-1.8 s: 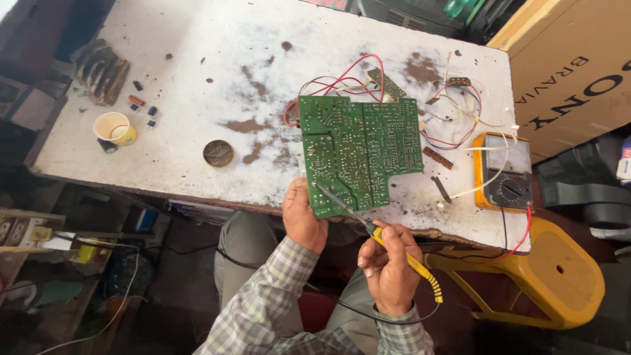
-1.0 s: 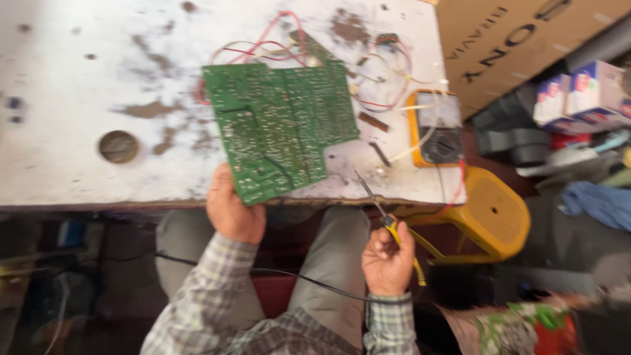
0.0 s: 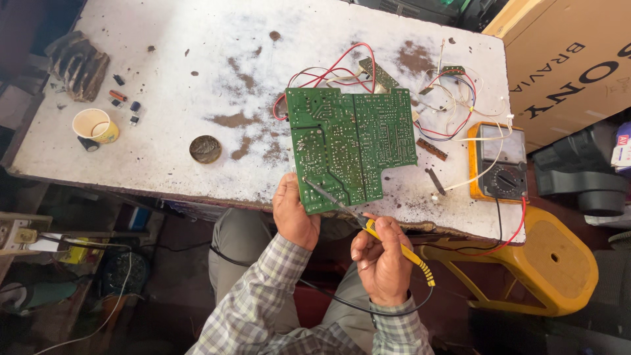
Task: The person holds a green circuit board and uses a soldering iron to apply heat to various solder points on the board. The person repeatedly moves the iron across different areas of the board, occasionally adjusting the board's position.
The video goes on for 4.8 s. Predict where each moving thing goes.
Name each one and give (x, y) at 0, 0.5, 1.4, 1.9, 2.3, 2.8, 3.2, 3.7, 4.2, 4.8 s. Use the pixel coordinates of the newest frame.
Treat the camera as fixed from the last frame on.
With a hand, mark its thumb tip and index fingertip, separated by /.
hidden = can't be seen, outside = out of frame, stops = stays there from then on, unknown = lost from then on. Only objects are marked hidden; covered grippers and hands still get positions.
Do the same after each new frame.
green circuit board: (349, 145) (354, 143) (336, 148) stops
yellow soldering iron: (376, 229) (383, 236) (399, 250) (359, 237) (356, 236) (358, 233) (357, 236) (415, 262) (384, 250) (355, 237)
left hand: (289, 176)/(302, 178) (297, 172)/(309, 174) (278, 179)/(291, 180) (272, 176)/(285, 180) stops
right hand: (385, 222)/(369, 217) (391, 228)/(379, 222) (411, 245)/(395, 240) (366, 229)/(353, 223) (366, 228)/(350, 224) (368, 224)/(352, 223) (364, 226)/(351, 224) (430, 252)/(415, 263) (396, 241)/(379, 237) (367, 227)/(351, 225)

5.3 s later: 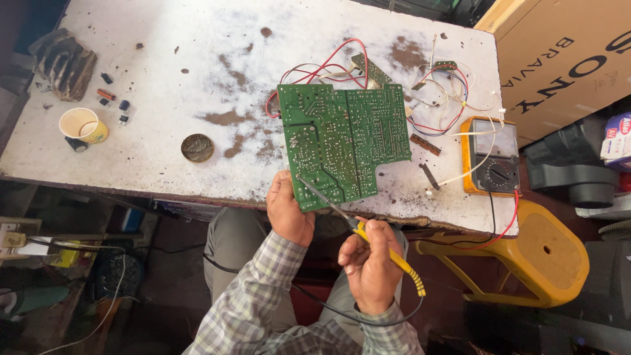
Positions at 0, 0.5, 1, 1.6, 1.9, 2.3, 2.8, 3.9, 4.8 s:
green circuit board: (343, 142) (344, 144) (340, 144) (334, 136) (334, 138) (330, 144) (338, 144) stops
yellow soldering iron: (368, 235) (394, 246) (442, 257) (241, 173) (223, 165) (357, 210) (367, 229) (365, 236) (364, 238)
left hand: (285, 172)/(295, 177) (284, 173)/(296, 177) (289, 171)/(301, 169) (246, 172)/(239, 185) (254, 173)/(243, 178) (272, 179)/(288, 181) stops
right hand: (376, 224)/(362, 223) (407, 240)/(389, 237) (455, 250)/(441, 261) (214, 161)/(217, 162) (192, 152)/(199, 158) (366, 196)/(346, 195) (378, 219)/(358, 217) (375, 223)/(357, 220) (375, 225)/(357, 222)

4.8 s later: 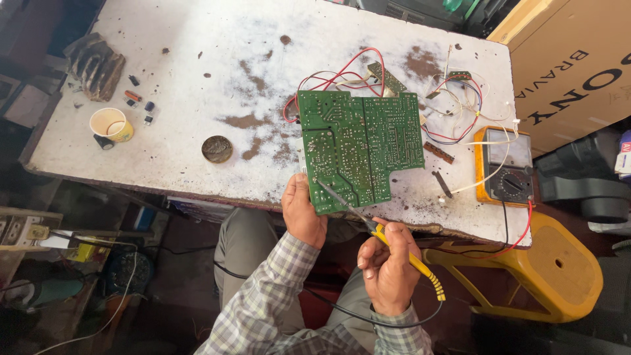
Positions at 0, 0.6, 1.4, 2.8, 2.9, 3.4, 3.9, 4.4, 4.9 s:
yellow soldering iron: (385, 237) (380, 248) (367, 258) (375, 254) (372, 253) (363, 257) (414, 256) (433, 263) (375, 252)
right hand: (397, 225)/(378, 221) (385, 236)/(371, 229) (365, 246)/(359, 234) (373, 240)/(366, 230) (371, 239)/(364, 229) (361, 240)/(356, 232) (421, 247)/(405, 242) (439, 253)/(424, 248) (372, 237)/(365, 229)

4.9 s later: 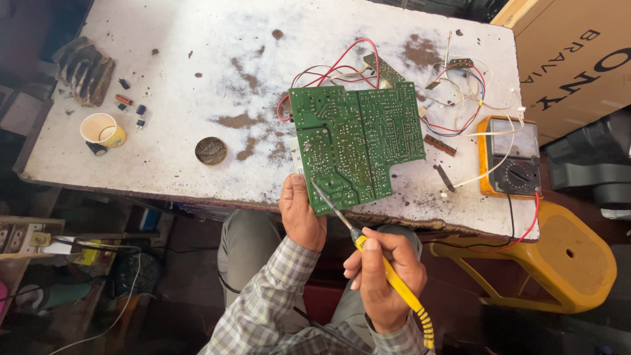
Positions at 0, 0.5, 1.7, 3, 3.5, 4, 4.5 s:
yellow soldering iron: (376, 256) (362, 264) (450, 245) (387, 192) stops
left hand: (295, 178)/(308, 182) (293, 177)/(308, 180) (290, 169)/(312, 161) (291, 150)/(313, 148) (291, 151)/(310, 147) stops
right hand: (371, 241)/(365, 232) (359, 246)/(354, 237) (466, 249)/(454, 247) (398, 183)/(381, 180) (396, 182)/(378, 180) (396, 179)/(376, 179) (396, 176)/(377, 173)

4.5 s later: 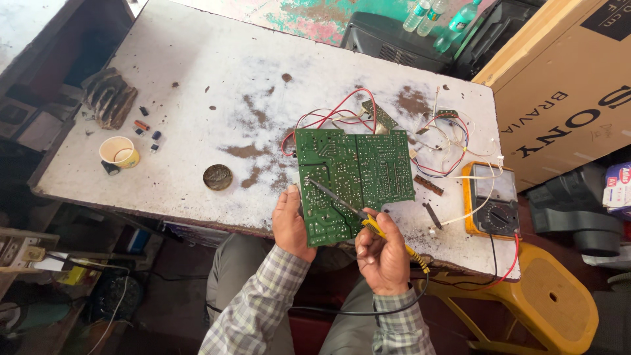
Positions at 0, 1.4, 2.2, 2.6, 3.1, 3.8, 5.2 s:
yellow soldering iron: (375, 226) (377, 222) (372, 229) (373, 231) (373, 235) (371, 237) (372, 243)
right hand: (385, 216)/(368, 212) (386, 214)/(371, 209) (381, 219)/(365, 215) (382, 224)/(369, 217) (380, 226)/(367, 220) (379, 229)/(363, 223) (381, 233)/(365, 228)

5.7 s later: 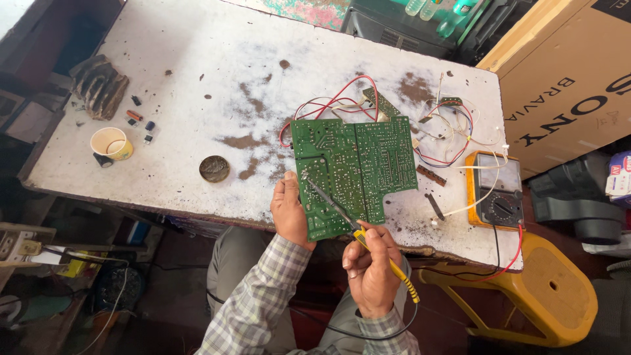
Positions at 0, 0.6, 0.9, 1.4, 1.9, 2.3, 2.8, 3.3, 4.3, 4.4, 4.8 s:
green circuit board: (353, 175) (352, 173) (352, 174) (352, 173) (352, 174) (345, 175) (346, 177) (341, 168) (346, 171) stops
yellow soldering iron: (367, 243) (367, 241) (367, 241) (367, 241) (368, 243) (438, 286) (440, 286) (262, 201) (368, 238) stops
left hand: (287, 174)/(301, 177) (287, 175)/(301, 179) (287, 173)/(302, 178) (287, 174)/(301, 178) (287, 174)/(301, 178) (286, 175)/(304, 170) (289, 180)/(308, 174) (250, 175)/(249, 193) (282, 176)/(302, 170) stops
right hand: (375, 233)/(361, 225) (377, 233)/(363, 226) (380, 232)/(364, 226) (377, 232)/(362, 225) (378, 235)/(364, 229) (455, 283)/(436, 270) (457, 284)/(440, 272) (236, 190)/(240, 180) (380, 229)/(363, 221) stops

